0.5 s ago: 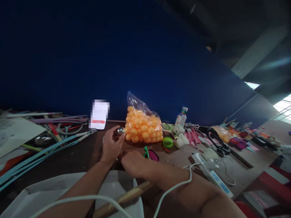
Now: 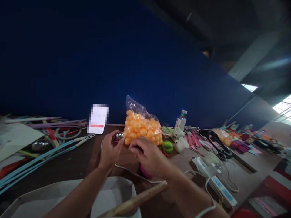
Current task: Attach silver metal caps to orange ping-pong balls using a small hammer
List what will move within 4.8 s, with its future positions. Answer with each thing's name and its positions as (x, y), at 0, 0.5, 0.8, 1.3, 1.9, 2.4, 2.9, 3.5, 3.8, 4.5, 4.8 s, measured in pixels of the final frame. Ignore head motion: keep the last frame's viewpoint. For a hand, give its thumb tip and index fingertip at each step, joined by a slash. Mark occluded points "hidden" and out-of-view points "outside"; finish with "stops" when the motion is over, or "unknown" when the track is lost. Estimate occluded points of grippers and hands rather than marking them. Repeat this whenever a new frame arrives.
shiny silver metal ball: (119, 136) (119, 136) (120, 136) (120, 136) (120, 136) (119, 137) (121, 135) (126, 130) (127, 129) (129, 133) (130, 133)
small silver metal cap: hidden hidden (102, 171) (102, 173) (110, 163) hidden hidden hidden hidden hidden hidden
left hand: (123, 137)/(118, 131) (122, 138)/(118, 132) (123, 138)/(119, 132) (124, 138)/(120, 132) (123, 138)/(119, 133) (123, 137)/(118, 132) (125, 137)/(120, 129) (131, 135)/(127, 124) (131, 133)/(129, 125) (133, 135)/(130, 127) (135, 135)/(131, 126)
right hand: (132, 150)/(130, 152) (99, 167)/(102, 171) (106, 162)/(104, 172) (102, 164)/(99, 176) (109, 155)/(106, 162) (109, 161)/(105, 157) (124, 149)/(120, 152) (138, 135)/(138, 135) stops

